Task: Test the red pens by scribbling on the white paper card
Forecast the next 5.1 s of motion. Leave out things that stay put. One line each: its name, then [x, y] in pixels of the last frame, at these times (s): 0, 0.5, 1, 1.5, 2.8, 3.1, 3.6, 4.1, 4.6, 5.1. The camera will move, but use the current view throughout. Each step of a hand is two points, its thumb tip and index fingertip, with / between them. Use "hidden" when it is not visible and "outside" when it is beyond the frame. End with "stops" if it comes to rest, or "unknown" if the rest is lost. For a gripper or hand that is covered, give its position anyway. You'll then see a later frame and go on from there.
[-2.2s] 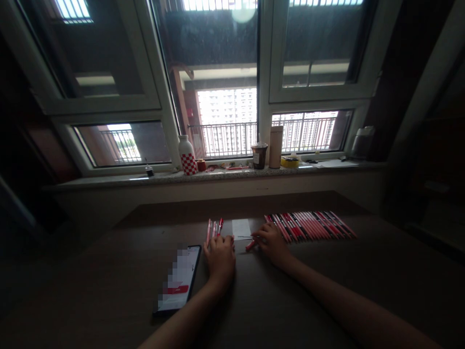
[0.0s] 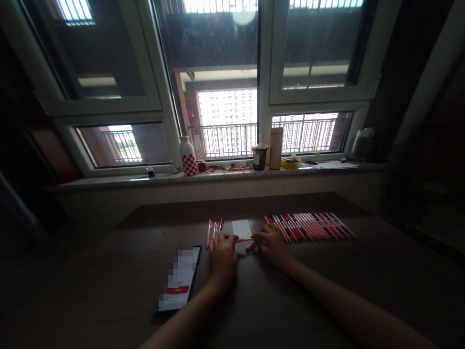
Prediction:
red pen grip section: [250, 248] [250, 248] [250, 248] [250, 248] [250, 248] [250, 248] [251, 246] [248, 246] [248, 241] [254, 232]
left hand: [230, 246]/[237, 238] [235, 244]/[242, 240] [234, 243]/[240, 239] [237, 243]/[241, 241] [243, 244]/[243, 244] [242, 243]/[242, 243] [237, 240]/[237, 238] stops
right hand: [255, 238]/[251, 239] [252, 242]/[248, 241] [256, 241]/[250, 239] [253, 240]/[250, 240] [252, 242]/[247, 240] [255, 241]/[247, 229] [259, 241]/[253, 239] [254, 244]/[250, 244] [253, 241]/[248, 239] [256, 234]/[251, 231]

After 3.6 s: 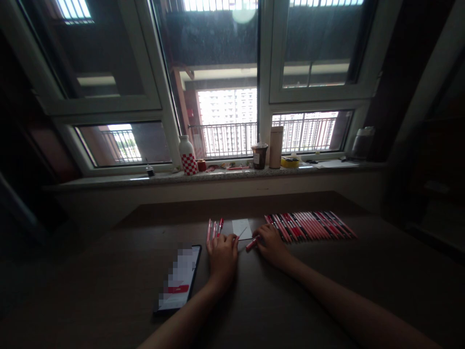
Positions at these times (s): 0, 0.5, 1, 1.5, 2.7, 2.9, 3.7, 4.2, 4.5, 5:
red pen grip section: [251, 245] [248, 245] [248, 240] [254, 232] [252, 233] [251, 234] hidden hidden hidden hidden
right hand: [259, 240]/[253, 238] [254, 243]/[250, 243] [252, 240]/[248, 238] [256, 233]/[251, 230] [257, 237]/[248, 231] [258, 238]/[247, 234] [253, 240]/[246, 237] stops

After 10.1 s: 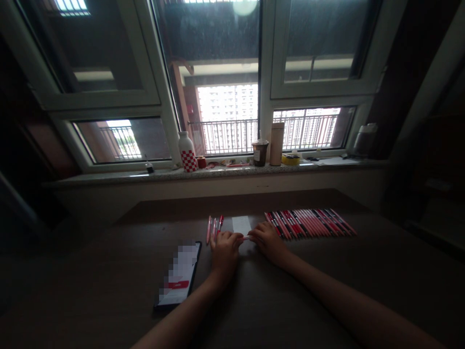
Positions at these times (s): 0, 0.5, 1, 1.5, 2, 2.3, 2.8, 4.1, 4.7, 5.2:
pinkish-red click pen: [245, 238] [245, 238] [245, 238] [246, 238] [245, 237] [245, 238] [245, 237] [264, 224] [268, 225] [268, 225]
left hand: [241, 239]/[243, 238] [241, 240]/[243, 239] [241, 239]/[243, 238] [242, 241]/[244, 239] [240, 240]/[243, 237] [240, 241]/[243, 241] [238, 239]/[242, 238] [241, 240]/[241, 236] [248, 247]/[246, 240] [247, 246]/[246, 239]
right hand: [250, 237]/[248, 236] [251, 238]/[248, 237] [250, 238]/[248, 237] [250, 238]/[248, 239] [251, 235]/[249, 235] [250, 237]/[248, 237] [249, 238]/[248, 236] [268, 215]/[270, 214] [281, 208]/[275, 217] [281, 208]/[275, 218]

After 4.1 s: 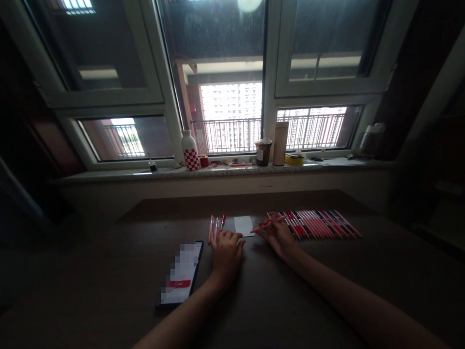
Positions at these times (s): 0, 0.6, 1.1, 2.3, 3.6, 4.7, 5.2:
white paper card: [244, 226] [244, 226] [244, 226] [242, 232] [245, 239] stops
left hand: [243, 240]/[243, 236] [250, 247]/[248, 240] stops
right hand: [271, 216]/[273, 215] [285, 209]/[278, 218] [284, 208]/[278, 219] [263, 219]/[266, 217] [255, 234]/[253, 233] [255, 235]/[254, 237] [256, 235]/[255, 237]

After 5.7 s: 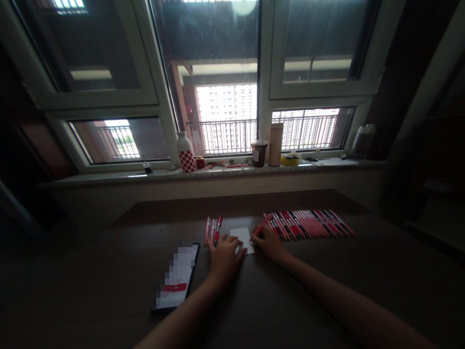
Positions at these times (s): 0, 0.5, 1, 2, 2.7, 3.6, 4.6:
pinkish-red click pen: [261, 226] [262, 224] [268, 223] [265, 224] [260, 226] [259, 223] [243, 237]
white paper card: [242, 240] [242, 240] [241, 238] [241, 233] [241, 228] stops
left hand: [245, 249]/[244, 246] [245, 248]/[244, 246] [242, 247]/[243, 239] [243, 247]/[242, 244] [244, 248]/[243, 240] [242, 247]/[242, 238] [236, 240]/[238, 231]
right hand: [254, 235]/[253, 237] [255, 235]/[254, 235] [257, 224]/[255, 228] [259, 223]/[260, 220] [259, 228]/[271, 208] [257, 228]/[260, 209] [258, 236]/[245, 232]

